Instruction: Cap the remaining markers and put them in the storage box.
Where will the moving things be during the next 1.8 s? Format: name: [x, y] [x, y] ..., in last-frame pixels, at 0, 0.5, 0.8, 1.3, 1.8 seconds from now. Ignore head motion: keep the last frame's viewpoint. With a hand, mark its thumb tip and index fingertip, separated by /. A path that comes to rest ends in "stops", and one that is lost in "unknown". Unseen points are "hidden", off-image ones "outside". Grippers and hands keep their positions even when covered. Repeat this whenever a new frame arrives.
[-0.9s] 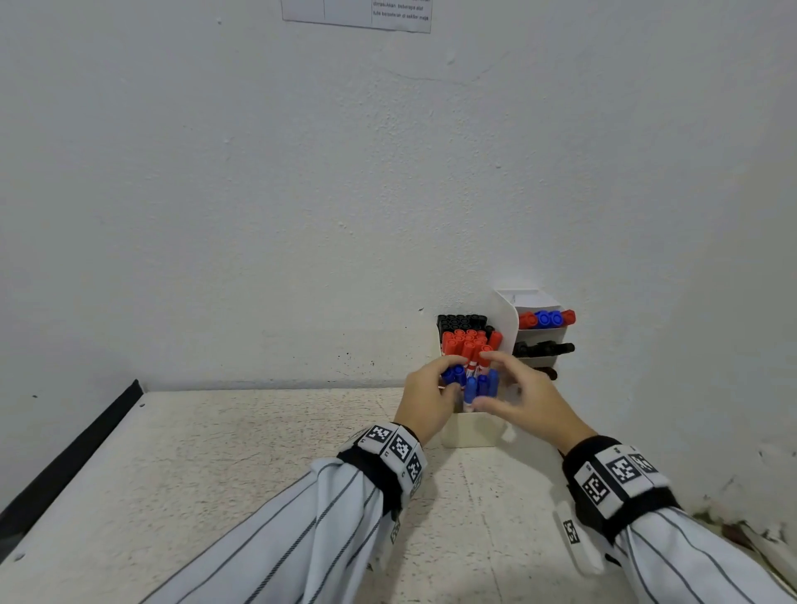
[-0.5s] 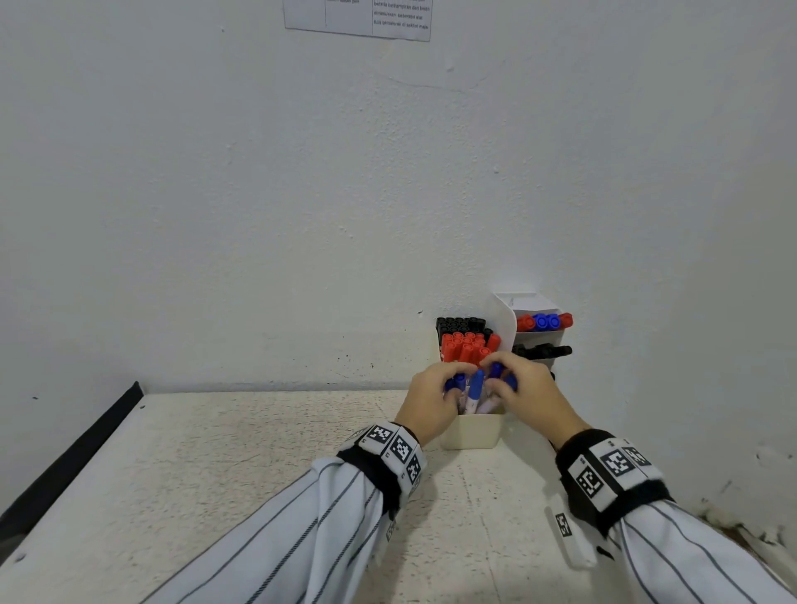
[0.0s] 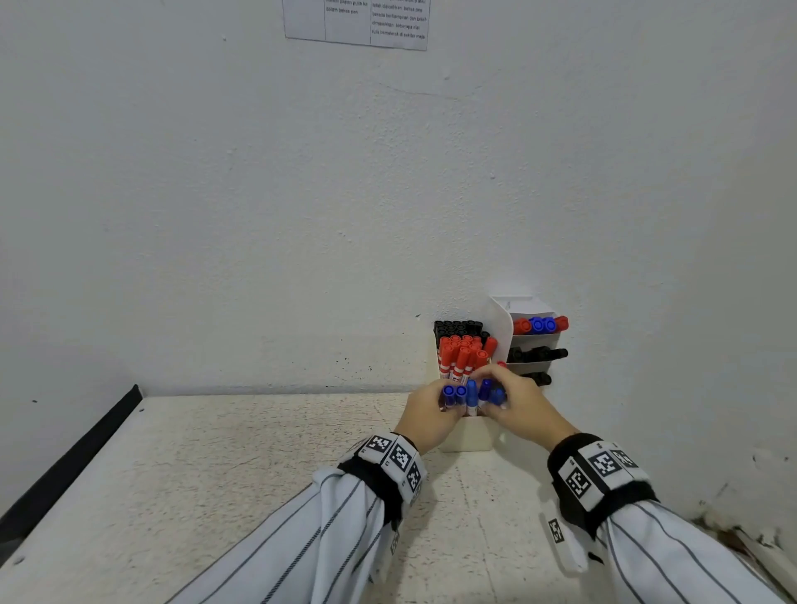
left hand: [462, 404]/[465, 387] [449, 414]/[455, 385] [454, 408]/[457, 382] [471, 406]/[471, 390] [465, 407]/[461, 388]
right hand: [482, 407]/[472, 382] [491, 353]/[478, 353] [500, 350]/[491, 368] [476, 408]/[472, 387] [489, 416]/[481, 390]

